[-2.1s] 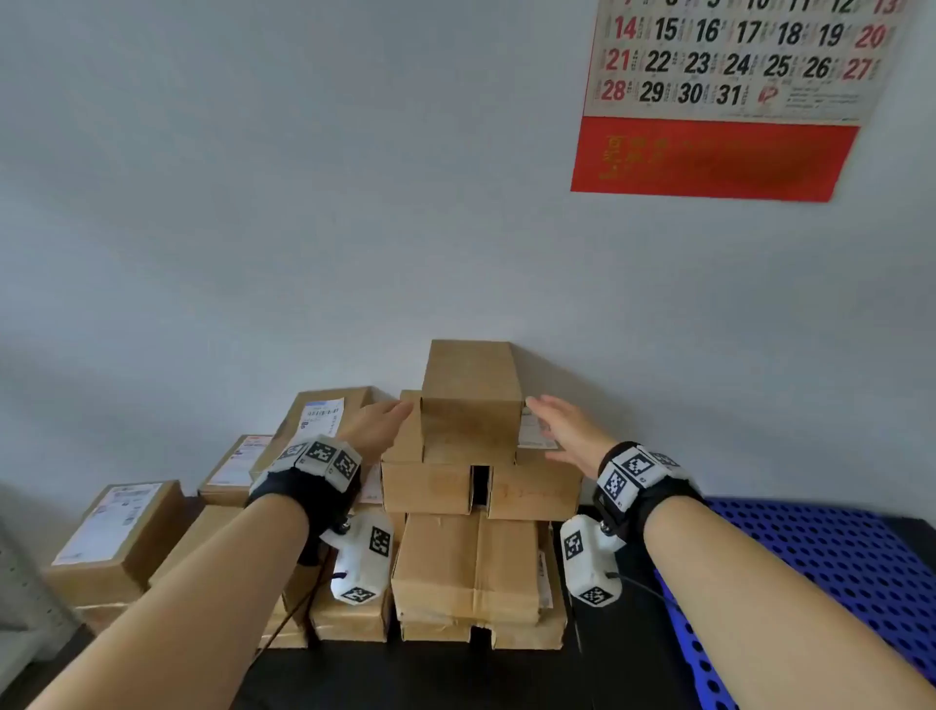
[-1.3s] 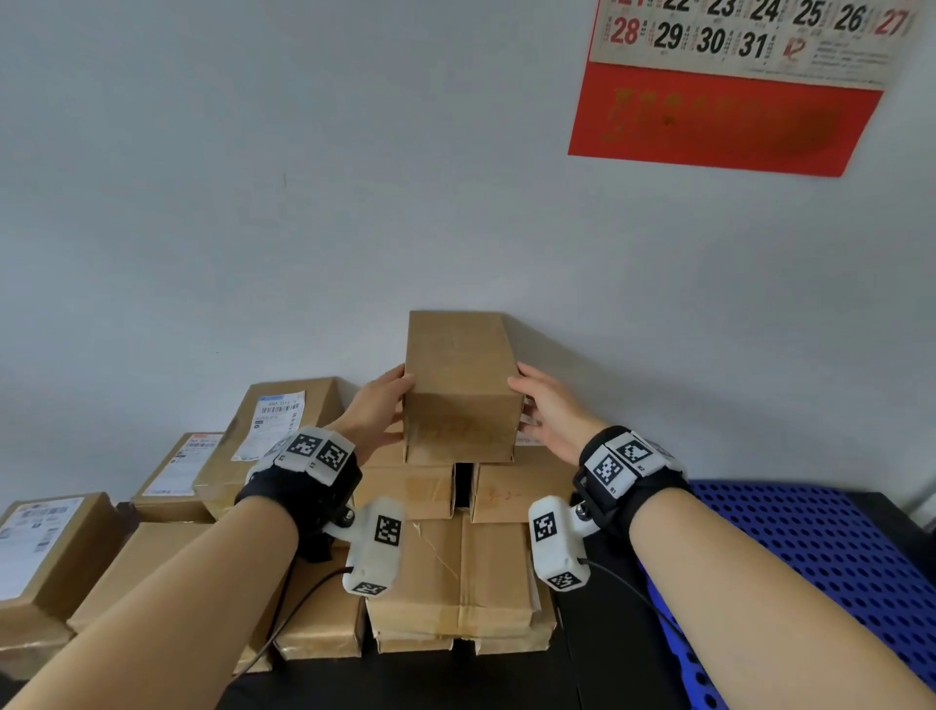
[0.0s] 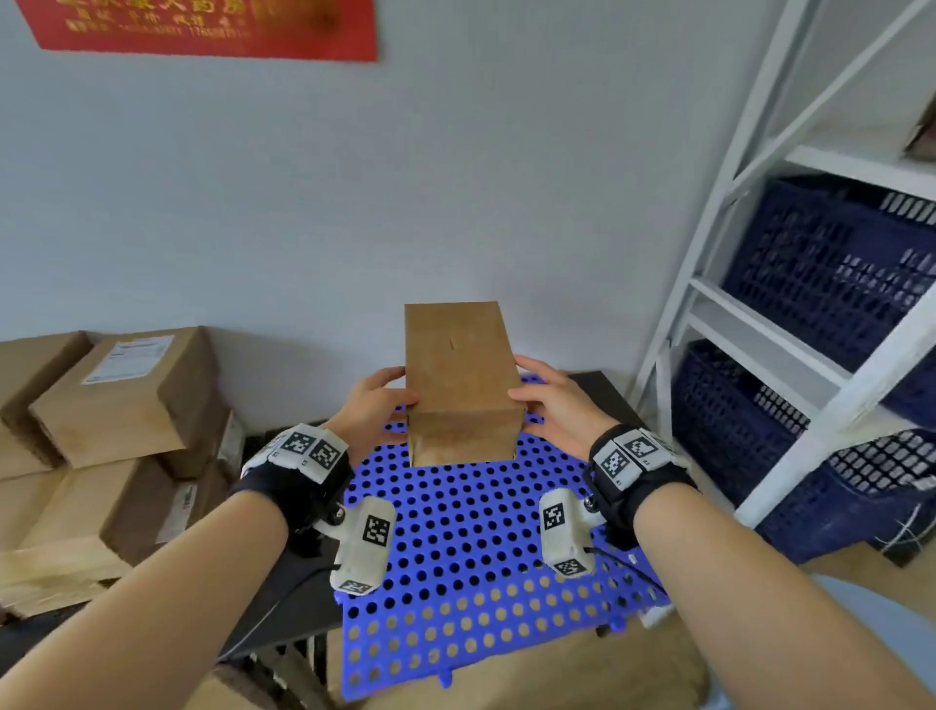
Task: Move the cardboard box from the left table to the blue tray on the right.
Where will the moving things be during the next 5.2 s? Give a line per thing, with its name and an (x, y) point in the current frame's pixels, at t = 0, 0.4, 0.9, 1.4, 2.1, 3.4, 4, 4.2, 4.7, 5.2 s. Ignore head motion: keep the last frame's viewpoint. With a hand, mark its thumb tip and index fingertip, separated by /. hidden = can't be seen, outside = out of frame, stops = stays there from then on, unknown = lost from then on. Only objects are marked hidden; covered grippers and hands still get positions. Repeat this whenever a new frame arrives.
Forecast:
plain brown cardboard box: (462, 382) (491, 387) (521, 387) (521, 393) (520, 403) (520, 395) stops
cardboard box with yellow-cornered white label: (129, 395) (129, 395) (129, 395) (129, 395) (129, 395) (129, 395) (129, 395) (129, 395) (153, 396) (168, 397)
left hand: (414, 397)/(411, 373) (456, 401)/(454, 381) (499, 406)/(492, 387) (503, 410)/(495, 390) (503, 420)/(491, 402) (198, 480)/(201, 476) (7, 433)/(20, 428) outside (21, 382)/(42, 381) (47, 398)/(68, 389)
right hand: (511, 394)/(507, 359) (528, 402)/(528, 371) (561, 399)/(553, 373) (560, 403)/(550, 380) (561, 410)/(551, 388) (357, 416)/(367, 404) (202, 388)/(220, 380) (165, 375)/(191, 363) (163, 360)/(146, 360) (175, 362)/(171, 356)

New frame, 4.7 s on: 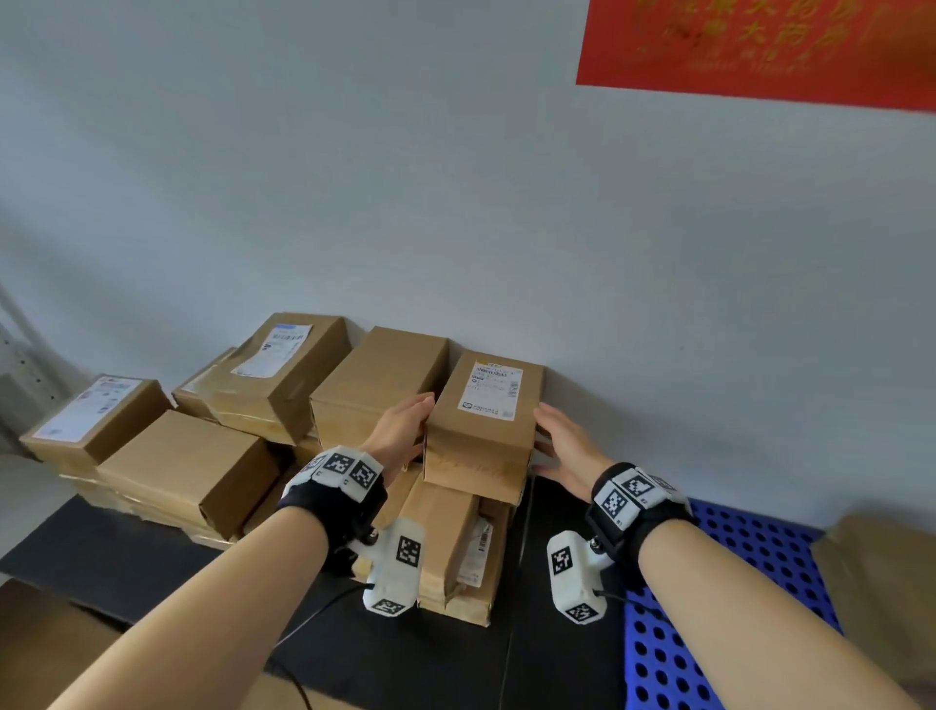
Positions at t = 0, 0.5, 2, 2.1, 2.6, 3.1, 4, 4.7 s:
cardboard box with yellow-cornered white label: (486, 423) (493, 427) (731, 582) (733, 588) (709, 591) (718, 586) (767, 578) (786, 578)
left hand: (432, 400)/(433, 395) (437, 416)/(443, 405) (741, 625)/(719, 577) (749, 635)/(729, 590) (732, 636)/(707, 591) (767, 667)/(707, 575) (810, 641)/(752, 562) (828, 634)/(762, 561)
right hand: (534, 412)/(520, 407) (539, 415)/(528, 401) (845, 658)/(842, 601) (849, 663)/(844, 605) (810, 655)/(805, 602) (824, 640)/(822, 578) (868, 634)/(878, 586) (876, 634)/(886, 584)

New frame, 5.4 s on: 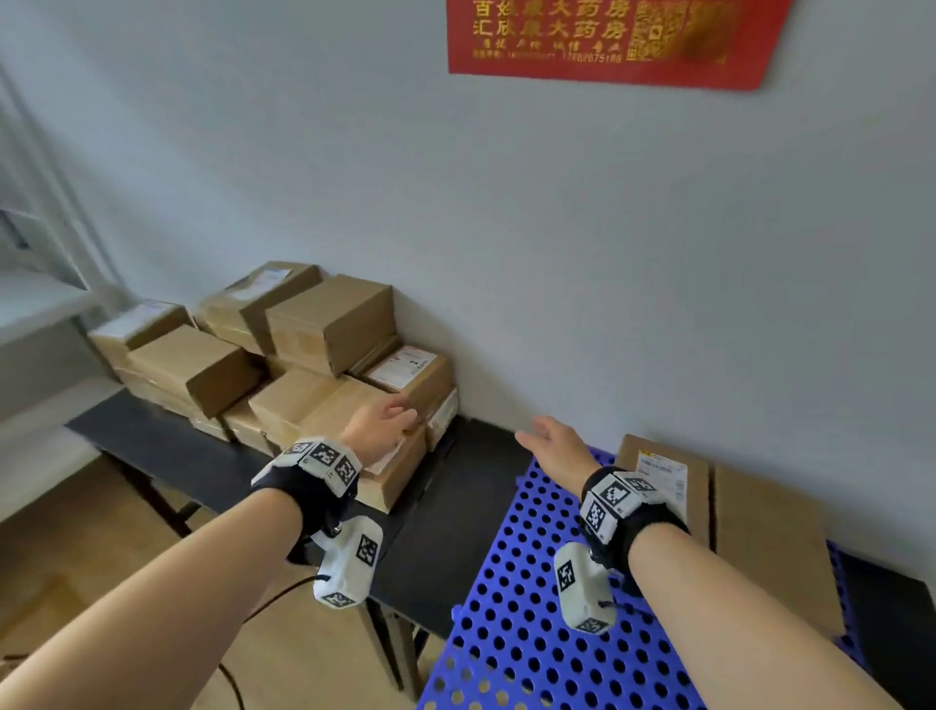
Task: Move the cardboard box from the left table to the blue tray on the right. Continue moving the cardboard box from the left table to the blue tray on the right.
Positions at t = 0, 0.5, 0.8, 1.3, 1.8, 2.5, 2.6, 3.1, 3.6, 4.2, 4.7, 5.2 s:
plain brown cardboard box: (331, 322) (331, 322) (331, 322) (359, 335) (362, 340) (380, 342) (387, 355) (465, 435) (534, 500) (528, 503) (541, 501) (568, 491)
left hand: (415, 411)/(411, 398) (239, 359)/(248, 347) (211, 328)/(224, 320) (259, 306)/(271, 310) (281, 304)/(294, 306) (266, 319)/(289, 312) (269, 331)/(294, 322) (338, 422)/(369, 396) (467, 497)/(476, 468) (489, 519)/(479, 475) (502, 515)/(492, 467) (533, 502)/(523, 459)
right hand: (516, 432)/(530, 418) (374, 377)/(393, 374) (332, 348)/(357, 348) (332, 315)/(362, 315) (329, 326)/(361, 315) (316, 356)/(353, 328) (319, 369)/(358, 339) (395, 469)/(447, 435) (521, 531)/(561, 498) (523, 522)/(560, 496) (545, 500)/(559, 461) (578, 501)/(593, 470)

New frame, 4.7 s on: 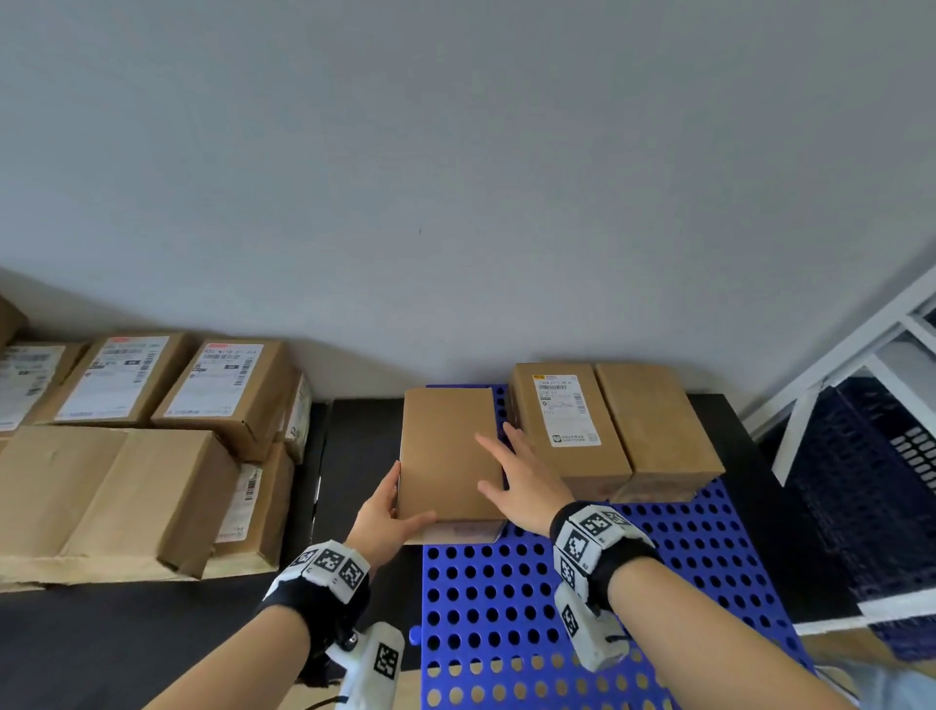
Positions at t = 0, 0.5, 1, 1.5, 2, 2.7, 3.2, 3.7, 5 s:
plain brown cardboard box: (452, 463) (473, 435) (483, 434) (483, 434) (470, 429) stops
taped cardboard box with blue-cornered white label: (9, 319) (9, 319) (9, 319) (9, 319) (9, 319) (9, 319) (9, 319) outside (109, 322)
left hand: (436, 516)/(397, 460) (461, 482)/(427, 435) (470, 480)/(436, 433) (463, 470)/(442, 438) (344, 465)/(330, 444) outside outside outside outside
right hand: (479, 478)/(476, 428) (506, 460)/(506, 419) (515, 464)/(518, 421) (518, 460)/(522, 420) (441, 438)/(450, 406) (47, 480)/(108, 453) outside outside outside

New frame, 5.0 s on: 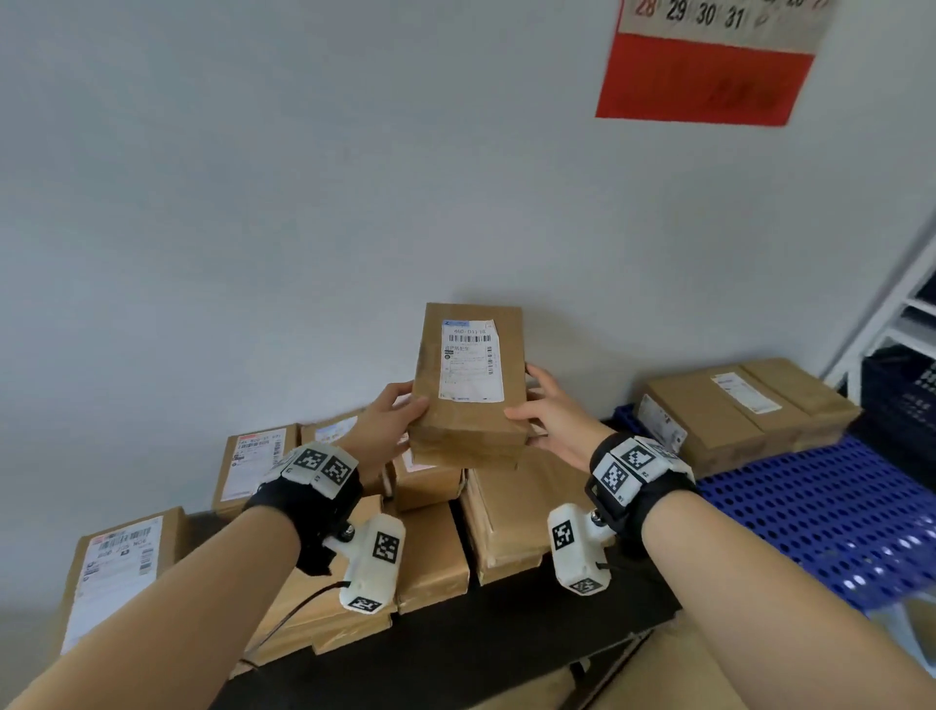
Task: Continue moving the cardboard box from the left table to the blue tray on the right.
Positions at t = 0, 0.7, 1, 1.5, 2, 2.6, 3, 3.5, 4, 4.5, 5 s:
taped cardboard box with blue-cornered white label: (469, 384) (758, 456) (830, 494) (882, 494) (874, 487) (847, 480) (832, 484) (828, 480) (830, 463) stops
left hand: (427, 397)/(428, 388) (779, 485)/(749, 453) (878, 525)/(833, 489) (921, 502)/(888, 482) (907, 489)/(885, 478) (916, 491)/(872, 472) (903, 491)/(860, 474) (907, 486)/(864, 472) (915, 494)/(863, 479) (883, 612)/(822, 590) (741, 652)/(683, 632)
right hand: (504, 416)/(516, 363) (862, 510)/(853, 447) outside outside outside outside/(906, 451) outside/(895, 452) outside/(898, 448) outside/(917, 444) (912, 535)/(869, 510) (781, 554)/(742, 526)

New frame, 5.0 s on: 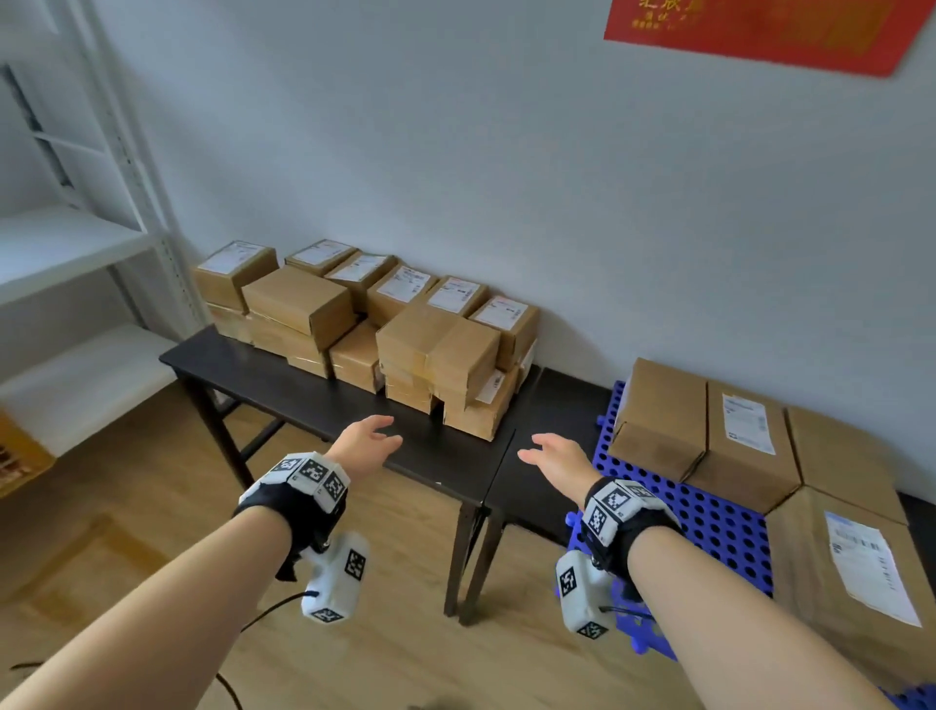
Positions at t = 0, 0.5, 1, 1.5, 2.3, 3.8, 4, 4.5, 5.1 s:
wide cardboard box with tape across the middle: (437, 351) (437, 351) (451, 366) (452, 368) (528, 402) (742, 429) (739, 430) (694, 445) (658, 515)
left hand: (399, 436)/(392, 416) (364, 360)/(361, 351) (381, 331)/(379, 328) (384, 334)/(390, 332) (453, 368)/(461, 358) (755, 405)/(689, 382) (757, 417)/(693, 391) (718, 432)/(646, 394) (657, 464)/(642, 472)
right hand: (520, 449)/(533, 435) (456, 364)/(483, 362) (456, 353)/(481, 355) (456, 352)/(481, 355) (551, 412)/(576, 406) (809, 456)/(831, 459) (819, 461)/(838, 462) (801, 473)/(814, 474) (715, 511)/(725, 485)

